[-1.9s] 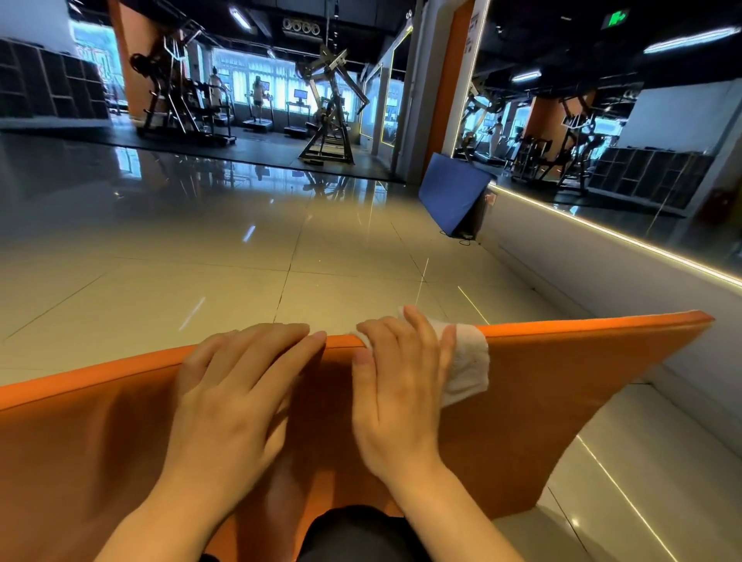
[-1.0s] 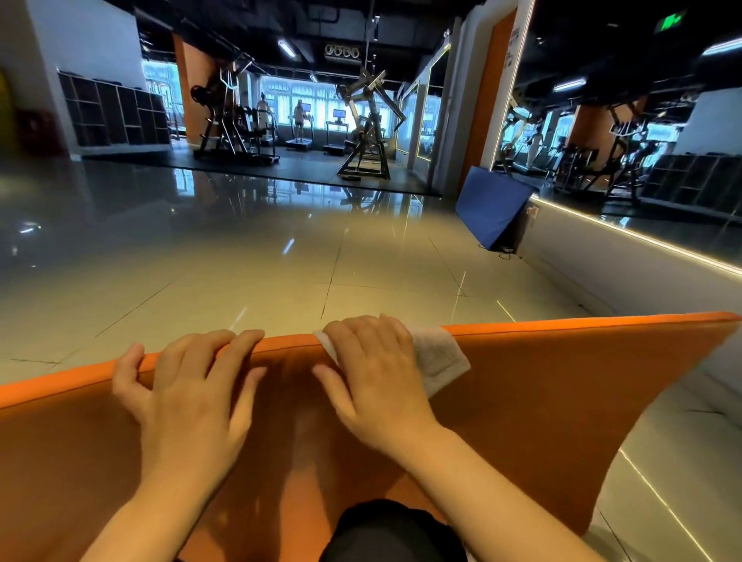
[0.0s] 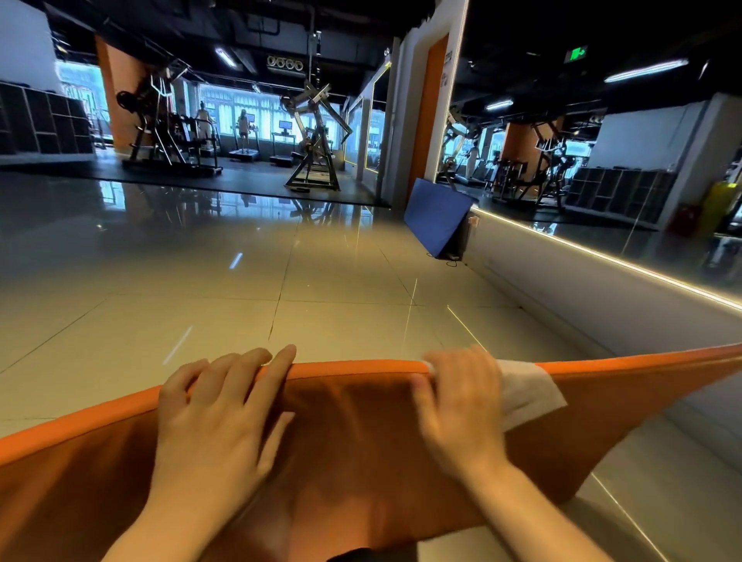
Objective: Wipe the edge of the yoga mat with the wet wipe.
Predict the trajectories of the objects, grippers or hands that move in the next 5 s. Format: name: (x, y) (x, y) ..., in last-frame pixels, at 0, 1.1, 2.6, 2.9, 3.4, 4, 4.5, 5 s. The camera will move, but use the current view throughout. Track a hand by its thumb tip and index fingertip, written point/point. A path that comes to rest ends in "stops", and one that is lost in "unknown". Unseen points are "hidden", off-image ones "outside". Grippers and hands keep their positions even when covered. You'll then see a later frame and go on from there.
orange yoga mat: (336, 463) (313, 443) (289, 448) (251, 487) (238, 478) (163, 478) (128, 498) (127, 484)
white wet wipe: (516, 388) (442, 357) (426, 351) (431, 349) (428, 347) (416, 367) (344, 398) (408, 410)
left hand: (287, 408)/(281, 354) (277, 380)/(279, 331) (251, 409)/(278, 333) (158, 443)/(142, 370) (165, 437)/(155, 366) (156, 403)/(176, 361) (126, 422)/(154, 371) (130, 412)/(153, 377)
right hand: (422, 358)/(427, 366) (345, 361)/(353, 345) (315, 363)/(340, 332) (330, 347)/(346, 337) (330, 343)/(353, 336) (338, 358)/(367, 359) (243, 378)/(288, 366) (406, 372)/(410, 374)

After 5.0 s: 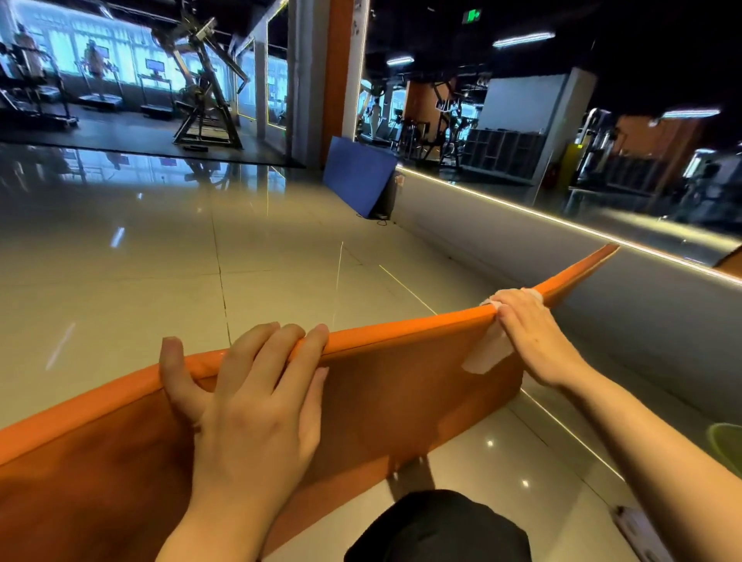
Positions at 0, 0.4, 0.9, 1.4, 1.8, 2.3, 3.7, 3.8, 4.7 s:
orange yoga mat: (336, 423) (316, 439) (323, 429) (316, 425) (318, 419) (302, 424) (296, 429) (290, 434) (177, 450)
white wet wipe: (496, 330) (417, 320) (505, 306) (460, 305) (484, 309) (443, 306) (420, 329) (406, 320) (365, 292)
left hand: (312, 364)/(314, 332) (302, 363)/(309, 326) (295, 363)/(305, 324) (288, 362)/(300, 317) (282, 340)/(287, 303) (274, 351)/(292, 309) (279, 350)/(290, 311) (269, 350)/(277, 304) (104, 369)/(128, 328)
right hand: (500, 299)/(483, 305) (334, 345)/(328, 318) (471, 304)/(459, 310) (436, 302)/(426, 301) (419, 305)/(412, 316) (414, 303)/(421, 257) (320, 324)/(317, 319) (303, 319)/(293, 311) (298, 296)/(295, 302)

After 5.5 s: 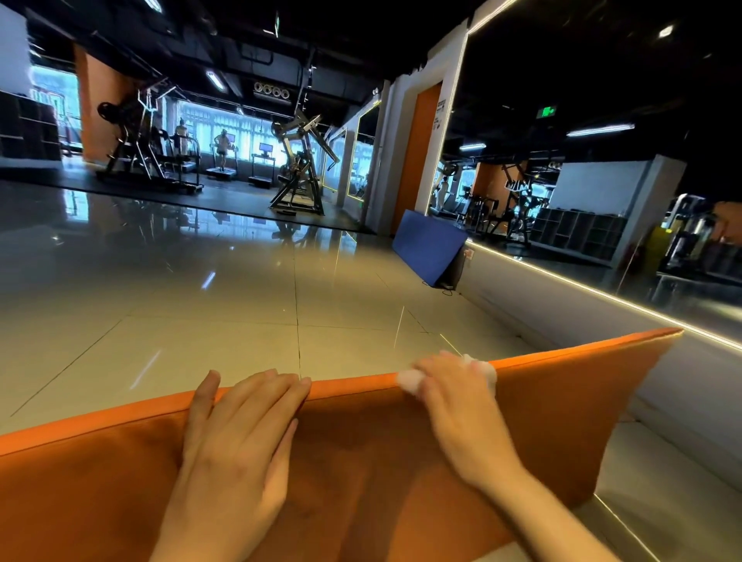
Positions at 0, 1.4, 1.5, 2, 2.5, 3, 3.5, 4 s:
orange yoga mat: (342, 481) (296, 510) (285, 509) (292, 506) (240, 528) (267, 531) (273, 526) (222, 550)
white wet wipe: (470, 371) (381, 385) (385, 373) (488, 359) (371, 387) (459, 366) (454, 371) (388, 399)
left hand: (289, 427)/(306, 389) (198, 453)/(164, 401) (198, 473)/(167, 397) (222, 453)/(205, 385) (174, 478)/(178, 381) (192, 497)/(177, 399) (175, 490)/(166, 395) (157, 490)/(142, 403)
right hand: (421, 372)/(402, 375) (270, 385)/(257, 382) (278, 384)/(265, 374) (436, 355)/(432, 382) (268, 391)/(269, 374) (374, 367)/(364, 378) (394, 374)/(374, 364) (267, 406)/(266, 379)

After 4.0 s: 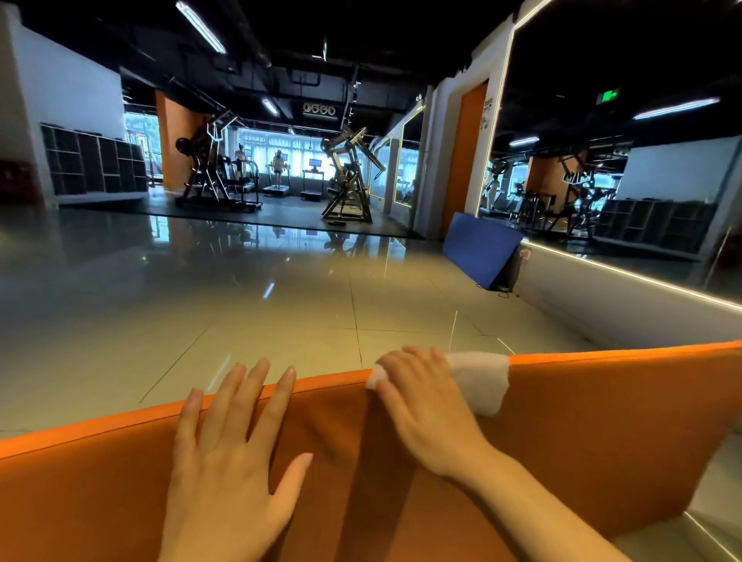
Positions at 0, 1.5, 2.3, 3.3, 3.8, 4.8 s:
orange yoga mat: (354, 481) (294, 440) (234, 501) (224, 495) (177, 500) (208, 505)
white wet wipe: (470, 378) (457, 350) (483, 387) (487, 375) (279, 387) (332, 369)
left hand: (311, 432)/(285, 376) (221, 446)/(241, 355) (205, 464)/(236, 366) (197, 469)/(163, 366) (157, 473)/(147, 361) (104, 480)/(75, 380)
right hand: (377, 378)/(366, 362) (387, 350)/(392, 369) (408, 371)/(416, 382) (414, 373)/(428, 372) (159, 382)/(171, 364) (240, 377)/(245, 362)

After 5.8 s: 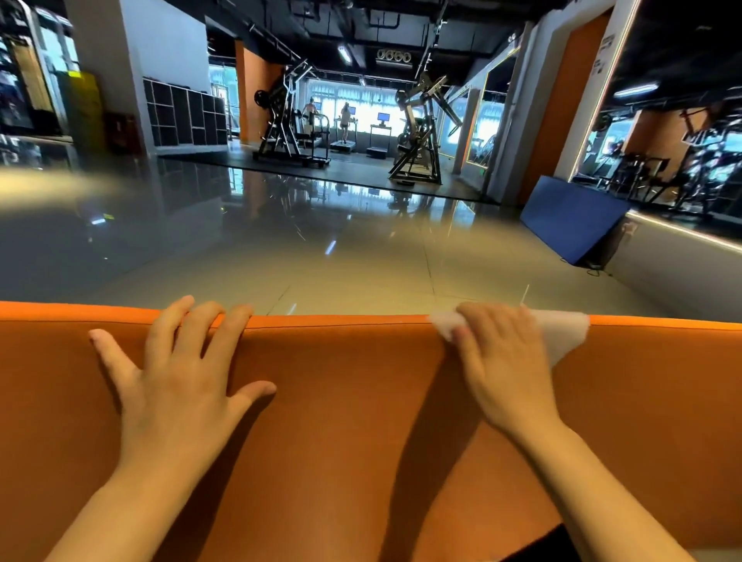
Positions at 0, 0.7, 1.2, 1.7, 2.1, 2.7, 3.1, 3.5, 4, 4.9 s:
orange yoga mat: (377, 446) (350, 481) (340, 473) (315, 467) (274, 461) (224, 453) (196, 479) (291, 498) (382, 536) (515, 485)
white wet wipe: (550, 330) (422, 354) (491, 347) (429, 325) (391, 325) (381, 324) (299, 339) (413, 339) (504, 371) (665, 360)
left hand: (262, 404)/(238, 315) (263, 405)/(230, 319) (217, 397)/(157, 318) (183, 393)/(151, 309) (143, 420)/(117, 310) (42, 415)/outside (51, 426)/outside (167, 454)/(115, 341) (334, 501)/(287, 399) (397, 428)/(358, 356)
right hand: (454, 324)/(452, 318) (304, 352)/(303, 327) (394, 327)/(391, 322) (356, 331)/(359, 317) (294, 322)/(298, 315) (306, 319)/(319, 310) (188, 345)/(205, 315) (387, 352)/(396, 321) (484, 389)/(484, 354) (652, 373)/(643, 353)

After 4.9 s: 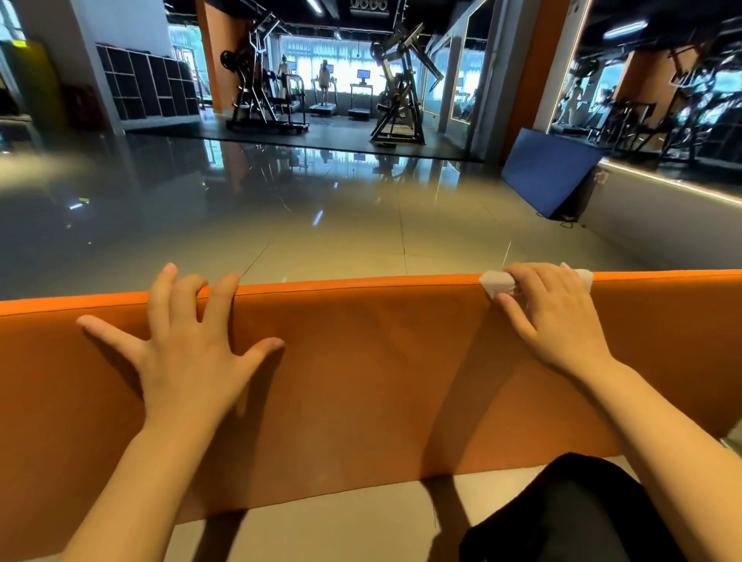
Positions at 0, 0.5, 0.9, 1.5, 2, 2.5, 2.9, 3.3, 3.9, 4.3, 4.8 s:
orange yoga mat: (371, 388) (471, 414) (508, 407) (625, 379) outside outside (679, 359) (631, 351) (657, 375) (619, 374) (603, 364)
white wet wipe: (516, 282) (572, 298) (571, 296) (719, 281) outside outside outside outside (712, 283) (738, 275) (602, 281)
left hand: (271, 349)/(230, 289) (331, 358)/(288, 290) (428, 344)/(376, 303) (581, 307)/(547, 270) outside (678, 288)/(644, 237) (600, 314)/(586, 259) (553, 288)/(520, 253) (612, 315)/(570, 302) (544, 328)/(500, 287) (480, 346)/(475, 287)
right hand: (500, 292)/(505, 278) (569, 307)/(562, 286) (571, 305)/(557, 279) (718, 289)/(704, 271) outside outside (732, 279)/(683, 264) (694, 274)/(673, 271) (655, 287)/(608, 278) (676, 277)/(652, 287) (562, 287)/(541, 278)

